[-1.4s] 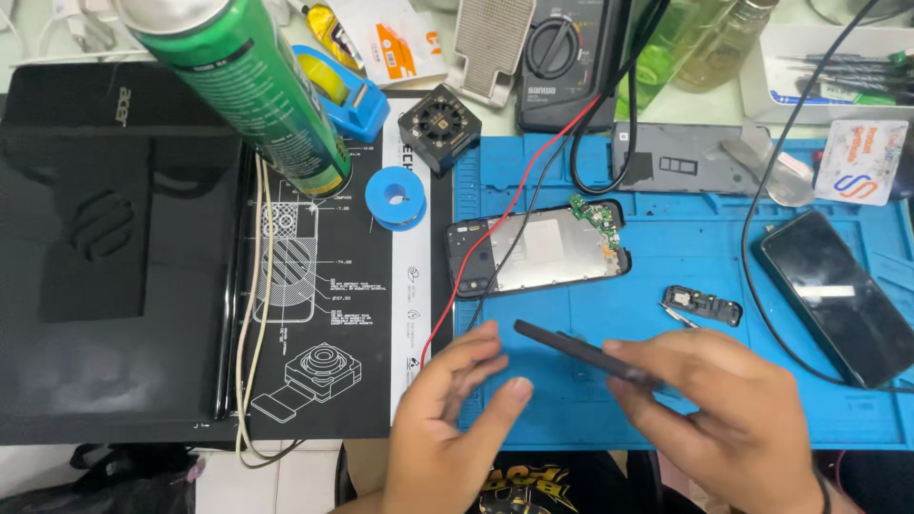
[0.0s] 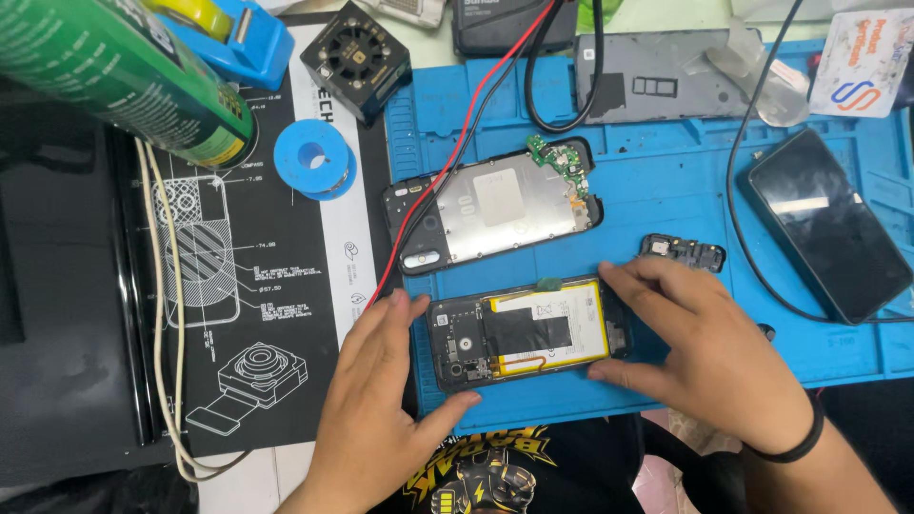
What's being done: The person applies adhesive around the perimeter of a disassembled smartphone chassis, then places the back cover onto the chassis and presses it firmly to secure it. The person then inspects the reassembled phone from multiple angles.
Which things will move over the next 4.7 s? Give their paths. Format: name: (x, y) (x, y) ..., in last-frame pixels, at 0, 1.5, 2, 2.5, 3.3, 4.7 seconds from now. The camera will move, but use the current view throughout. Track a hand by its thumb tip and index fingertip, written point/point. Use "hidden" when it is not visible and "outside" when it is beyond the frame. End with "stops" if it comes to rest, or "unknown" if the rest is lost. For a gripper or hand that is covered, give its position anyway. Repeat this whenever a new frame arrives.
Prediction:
open smartphone chassis with yellow-edged battery: (526, 334) (508, 330) stops
yellow T-7000 glue tube: hidden outside (896, 143) (829, 423) outside (607, 382)
small white glue cap: hidden hidden hidden (708, 394) hidden (415, 448)
left hand: (470, 400)/(395, 289) (419, 293)/(409, 266) (438, 395)/(394, 314) (512, 510)/(484, 420) outside (495, 418)/(412, 406)
right hand: (595, 380)/(604, 266) outside unknown

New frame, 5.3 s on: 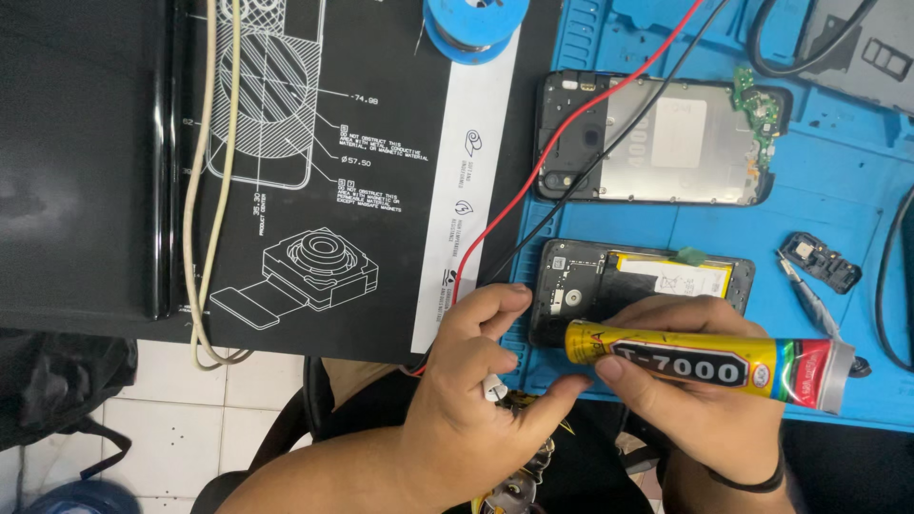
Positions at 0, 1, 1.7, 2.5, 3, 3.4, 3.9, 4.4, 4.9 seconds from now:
yellow T-7000 glue tube: (700, 363) (693, 354) (699, 334) (704, 322) (701, 315) (702, 298) (700, 296) (712, 289) (721, 290)
small white glue cap: (494, 388) (483, 383) (486, 386) (491, 386) (486, 385) (483, 382) (479, 378) (477, 376) (467, 379)
left hand: (581, 389)/(509, 341) (578, 381)/(504, 334) (578, 383)/(499, 339) (578, 386)/(502, 341) (575, 383)/(498, 335) (571, 382)/(495, 329) stops
right hand: (608, 365)/(635, 334) (604, 352)/(631, 326) (609, 329)/(637, 303) (612, 318)/(633, 300) (608, 307)/(634, 288) (617, 286)/(647, 267) (614, 283)/(641, 267) (621, 272)/(650, 262) (629, 270)/(657, 265)

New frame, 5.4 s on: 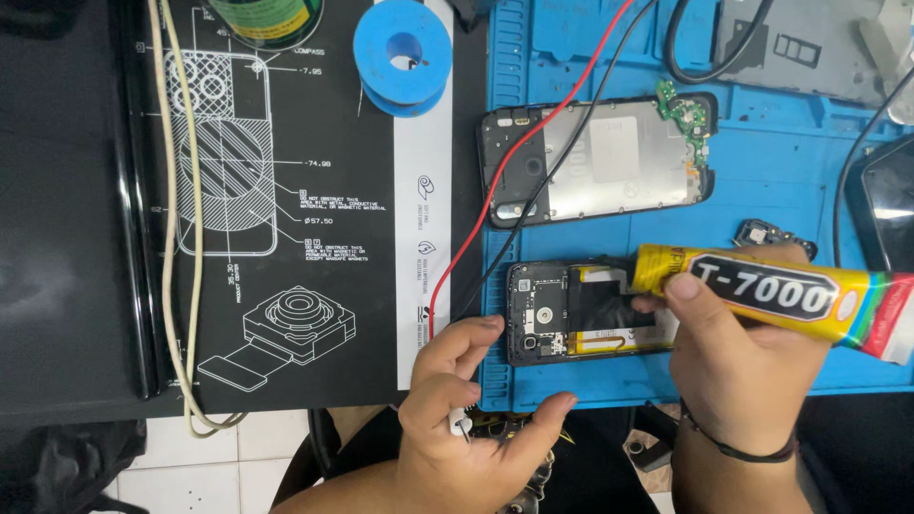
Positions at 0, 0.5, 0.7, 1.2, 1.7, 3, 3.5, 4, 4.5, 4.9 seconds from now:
yellow T-7000 glue tube: (771, 293) (721, 291) (740, 291) (772, 294) (800, 297) (859, 312) (863, 334) (858, 354) (852, 369) (847, 380)
small white glue cap: (460, 423) (455, 427) (453, 428) (447, 430) (434, 440) (409, 444) (403, 449) stops
left hand: (564, 401)/(469, 374) (563, 403)/(466, 378) (562, 406)/(465, 376) (557, 409)/(461, 387) (553, 417)/(455, 390) (532, 413)/(432, 386) (525, 413)/(424, 393) stops
right hand: (684, 285)/(716, 271) (629, 286)/(643, 286) (645, 284)/(663, 285) (680, 282)/(696, 288) (704, 284)/(729, 289) (769, 288)/(795, 296) (770, 312)/(793, 320) (770, 337)/(789, 335) (770, 354)/(782, 362) (761, 368)/(775, 370)

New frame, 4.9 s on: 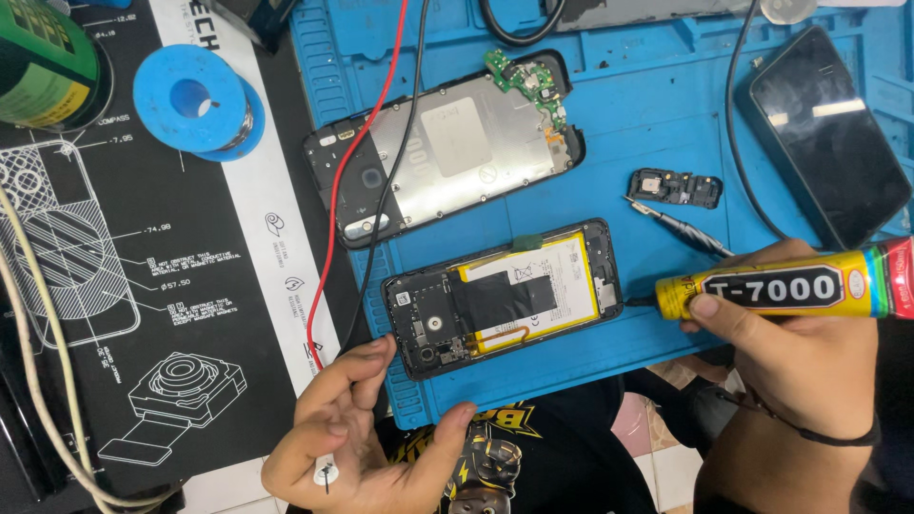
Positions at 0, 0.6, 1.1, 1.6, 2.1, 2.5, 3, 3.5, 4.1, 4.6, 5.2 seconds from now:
yellow T-7000 glue tube: (788, 290) (781, 302) (758, 300) (740, 298) (723, 300) (705, 302) (720, 313) (678, 312) (651, 311) (630, 311) (603, 314)
small white glue cap: (326, 470) (327, 471) (328, 471) (325, 471) (329, 470) (335, 469) (342, 465) (348, 459) (346, 453) (345, 450) (343, 443)
left hand: (462, 404)/(336, 409) (462, 405)/(338, 414) (464, 409)/(340, 409) (458, 454)/(341, 414) (441, 483)/(340, 422) (445, 477)/(347, 420) (450, 470)/(353, 416) (454, 467)/(360, 406) (412, 496)/(360, 406) (408, 501)/(359, 405) (386, 508)/(359, 402)
right hand: (704, 297)/(719, 296) (702, 313)/(719, 296) (675, 316)/(685, 293) (660, 319)/(676, 299) (650, 326)/(661, 316) (631, 327)/(640, 318) (635, 334)/(650, 313) (603, 339)/(607, 307) (581, 343)/(585, 319) (561, 345)/(569, 311) (532, 347)/(545, 316)

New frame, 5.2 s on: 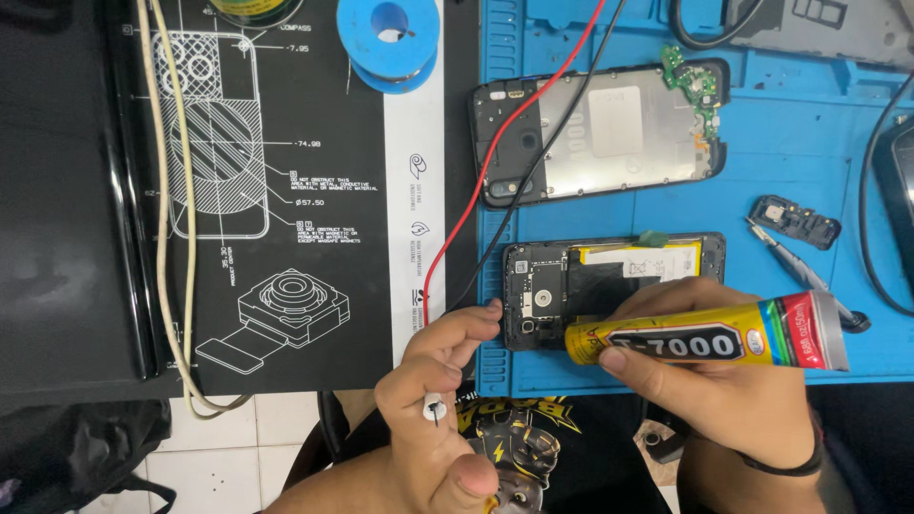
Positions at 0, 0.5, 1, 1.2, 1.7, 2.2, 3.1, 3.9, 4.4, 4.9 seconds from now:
yellow T-7000 glue tube: (700, 340) (674, 344) (729, 345) (816, 314) (787, 355) (774, 357) (778, 401) outside outside outside
small white glue cap: (434, 407) (438, 405) (436, 402) (420, 397) (509, 398) (509, 393) (508, 384) hidden hidden outside
small black SIM tray: (820, 10) (820, 10) (820, 10) (820, 10) (820, 10) (820, 10) (820, 10) (820, 10) (820, 10) (799, 25)
left hand: (478, 477)/(447, 371) (474, 476)/(448, 366) (454, 446)/(448, 365) (435, 401)/(453, 369) (520, 428)/(568, 440) (514, 409)/(571, 412) (586, 440)/(570, 404) (435, 363)/(403, 306) (350, 300)/(323, 253) (347, 297)/(326, 256)
right hand: (615, 357)/(633, 329) (594, 361)/(610, 332) (626, 348)/(659, 320) (762, 339)/(760, 318) (701, 379)/(686, 321) (673, 382)/(672, 323) (626, 418)/(639, 373) outside outside (796, 36)/(795, 17)

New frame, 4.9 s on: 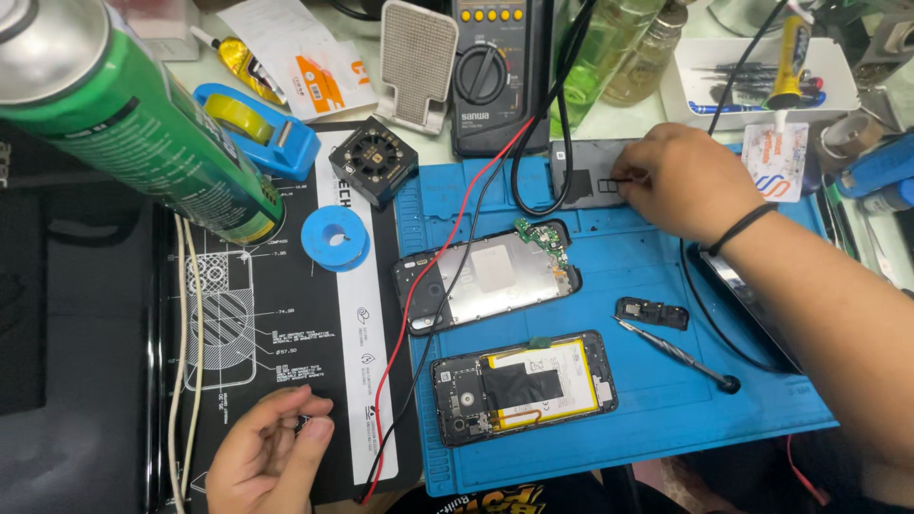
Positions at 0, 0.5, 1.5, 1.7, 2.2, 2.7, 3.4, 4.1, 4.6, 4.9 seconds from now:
maroon phone back cover with grey inside: (597, 173) (597, 173) (764, 113) (810, 118) (699, 338) (642, 371) (594, 414) (690, 301) (586, 354) (581, 340)
small black SIM tray: (614, 186) (626, 261) stops
left hand: (321, 427)/(301, 392) (326, 431)/(306, 395) (319, 417)/(304, 392) (367, 427)/(349, 399) (548, 417)/(540, 350) (514, 444)/(505, 378) outside/(407, 440) (608, 461)/(583, 356) (607, 501)/(581, 443) (623, 488)/(600, 444)
right hand: (624, 188)/(620, 177) (629, 230)/(630, 217) (769, 163)/(788, 146) (825, 171)/(828, 178) (726, 370)/(706, 353) (699, 417)/(756, 280) (678, 463)/(659, 346) (775, 411)/(720, 309) (663, 425)/(662, 314) (661, 415)/(626, 313)

